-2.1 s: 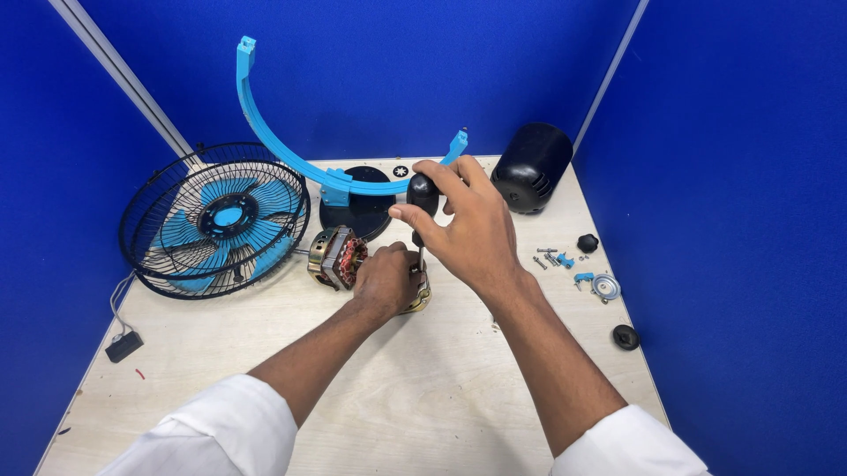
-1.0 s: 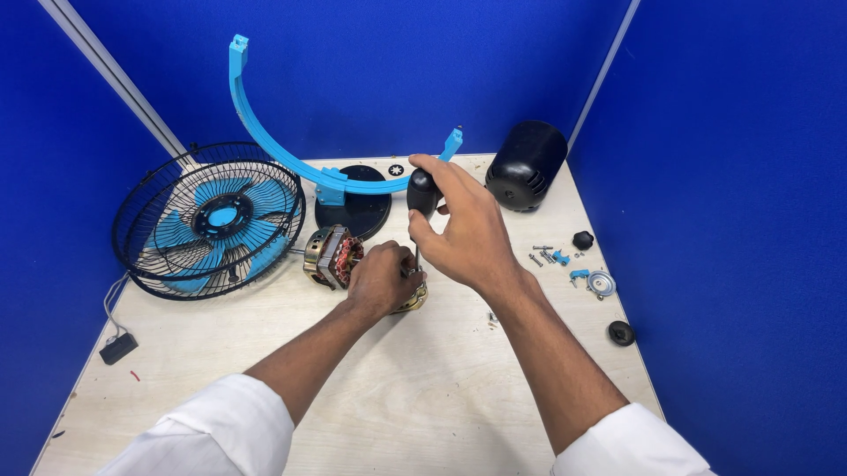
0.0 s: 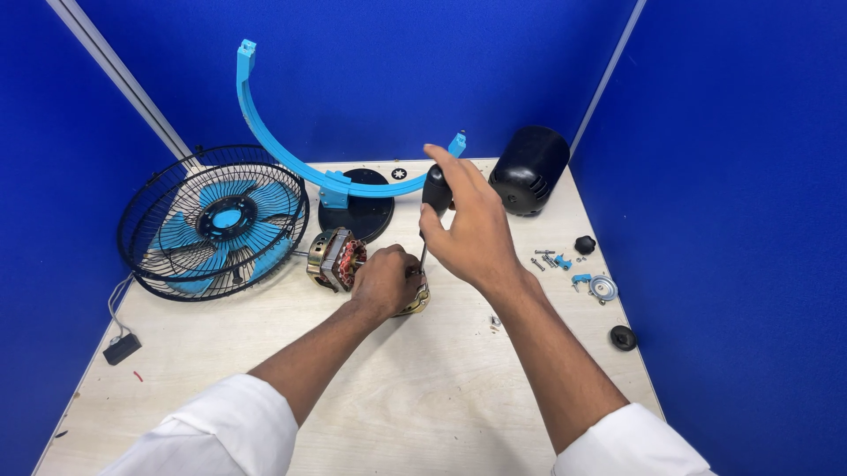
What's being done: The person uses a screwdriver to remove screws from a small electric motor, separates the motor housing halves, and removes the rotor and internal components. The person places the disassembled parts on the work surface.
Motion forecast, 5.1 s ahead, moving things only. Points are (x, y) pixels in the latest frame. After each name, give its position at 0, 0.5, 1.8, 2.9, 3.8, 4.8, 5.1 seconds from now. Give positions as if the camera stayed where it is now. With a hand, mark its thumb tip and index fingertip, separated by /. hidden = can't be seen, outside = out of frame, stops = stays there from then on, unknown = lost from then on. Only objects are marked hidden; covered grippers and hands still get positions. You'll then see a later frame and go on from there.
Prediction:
black-handled screwdriver: (433, 208) (431, 211) (438, 206) (547, 229) (499, 207) (473, 224) (463, 222)
brass motor end cover: (416, 292) (414, 292) (414, 293) (395, 272) (405, 286) (409, 268) (415, 265)
left hand: (421, 281)/(415, 274) (426, 281)/(414, 275) (425, 275)/(413, 271) (479, 267)/(477, 262) (398, 254)/(406, 239) (400, 253)/(392, 264) (418, 278)/(411, 269)
right hand: (423, 209)/(423, 151) (421, 216)/(425, 152) (434, 212)/(433, 151) (555, 216)/(588, 224) (485, 202)/(518, 180) (455, 217)/(482, 188) (446, 218)/(471, 189)

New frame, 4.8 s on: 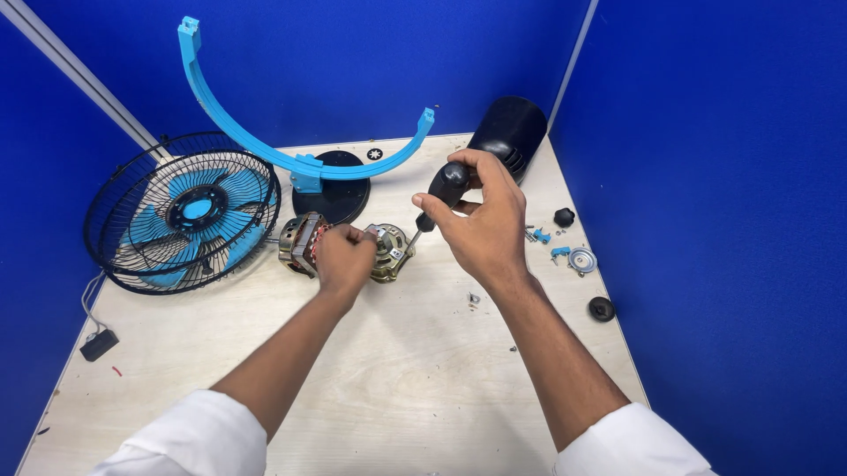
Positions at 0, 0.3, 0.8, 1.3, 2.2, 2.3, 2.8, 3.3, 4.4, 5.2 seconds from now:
black-handled screwdriver: (438, 202) (428, 201) (412, 199) (411, 192) (405, 191) (400, 189) (387, 199) (391, 191) stops
left hand: (373, 236)/(367, 248) (393, 261)/(386, 252) (391, 264)/(390, 251) (393, 266)/(393, 253) (394, 267)/(367, 243) (403, 274)/(362, 234) (399, 273)/(369, 235) (397, 272)/(368, 233) (399, 260)/(378, 225) (395, 262)/(371, 231)
right hand: (418, 196)/(445, 164) (410, 197)/(434, 166) (397, 198)/(411, 147) (393, 184)/(414, 151) (373, 177)/(403, 167) (373, 177)/(398, 164) (363, 203)/(368, 182) (369, 187)/(369, 141) (368, 192)/(369, 144) (366, 198)/(371, 163)

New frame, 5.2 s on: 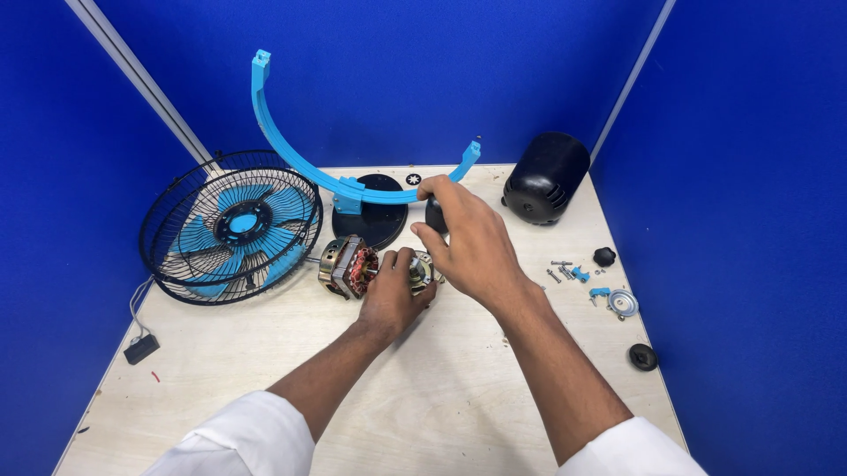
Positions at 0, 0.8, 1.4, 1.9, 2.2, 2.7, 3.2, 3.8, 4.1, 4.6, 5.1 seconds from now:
right hand: (415, 229)/(422, 197) (421, 220)/(434, 199) (412, 212)/(435, 195) (410, 245)/(407, 212) (397, 227)/(414, 211) (404, 231)/(419, 190) (405, 220)/(430, 195) (424, 239)/(414, 210) (403, 234)/(415, 197) (420, 237)/(405, 206) (417, 220)/(432, 187)

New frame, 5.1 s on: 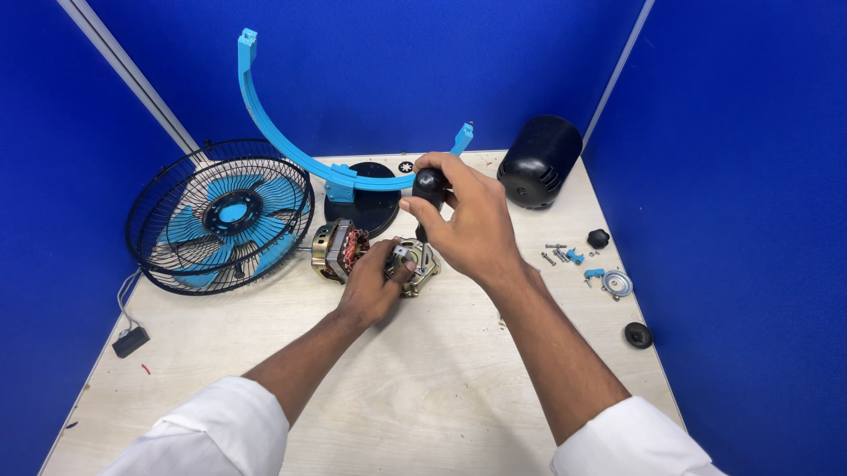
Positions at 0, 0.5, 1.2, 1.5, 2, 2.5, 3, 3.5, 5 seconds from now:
left hand: (415, 262)/(398, 239) (411, 259)/(399, 233) (426, 283)/(391, 237) (424, 286)/(393, 239) (428, 272)/(398, 237) (425, 271)/(408, 238) (422, 280)/(407, 232) stops
right hand: (402, 199)/(416, 165) (404, 203)/(416, 157) (393, 197)/(411, 154) (413, 197)/(412, 153) (393, 203)/(408, 162) (406, 215)/(392, 184) (408, 204)/(390, 157) (391, 207)/(408, 166) (399, 207)/(386, 159)

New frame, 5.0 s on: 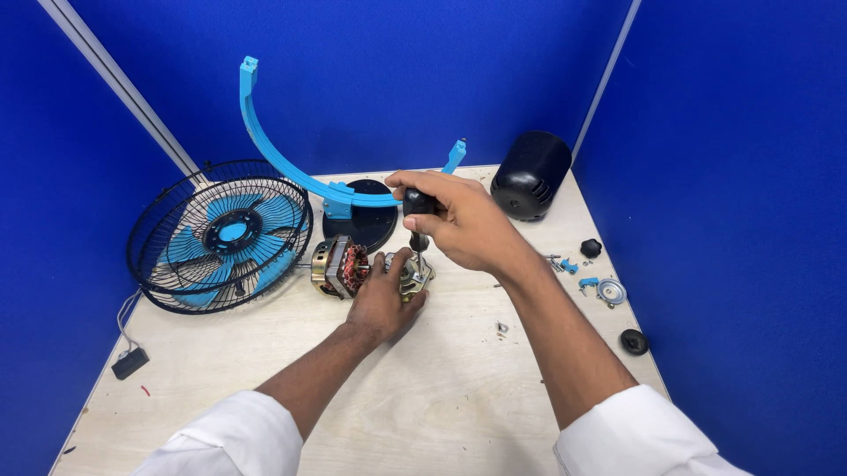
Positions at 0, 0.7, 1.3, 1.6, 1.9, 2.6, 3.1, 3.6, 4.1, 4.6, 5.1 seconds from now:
right hand: (402, 222)/(389, 175) (406, 224)/(392, 191) (394, 217)/(398, 182) (400, 217)/(405, 178) (388, 219)/(399, 168) (389, 226)/(396, 170) (393, 222)/(388, 181) (395, 215)/(400, 172) (411, 209)/(405, 169) (407, 217)/(388, 172) (411, 206)/(416, 163)

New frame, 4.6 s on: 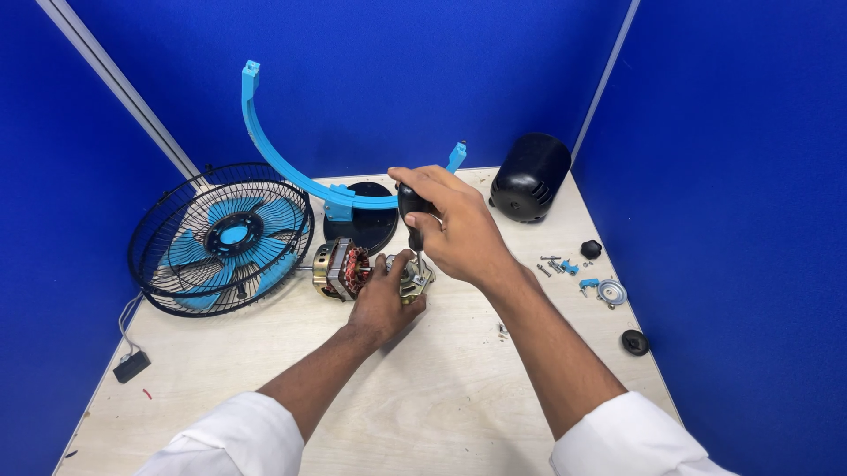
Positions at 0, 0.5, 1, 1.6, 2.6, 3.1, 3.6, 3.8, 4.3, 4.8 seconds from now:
black-handled screwdriver: (414, 216) (427, 210) (419, 213) (418, 216) (428, 213) (433, 209) (440, 208) (439, 206) (481, 190) (505, 209)
metal screw: hidden hidden hidden hidden hidden hidden hidden hidden (421, 245) (416, 226)
left hand: (422, 301)/(408, 250) (423, 300)/(409, 248) (422, 301)/(407, 248) (421, 299)/(406, 249) (423, 292)/(411, 250) (421, 286)/(416, 263) (426, 282)/(421, 275) (427, 279)/(421, 273) (428, 248)/(421, 249) (423, 231)/(418, 225)
right hand: (407, 217)/(388, 172) (411, 206)/(416, 163) (390, 212)/(405, 175) (397, 217)/(402, 180) (411, 209)/(418, 174) (422, 206)/(428, 167) (427, 208)/(440, 161) (438, 206)/(448, 149) (489, 173)/(518, 137) (540, 183)/(565, 188)

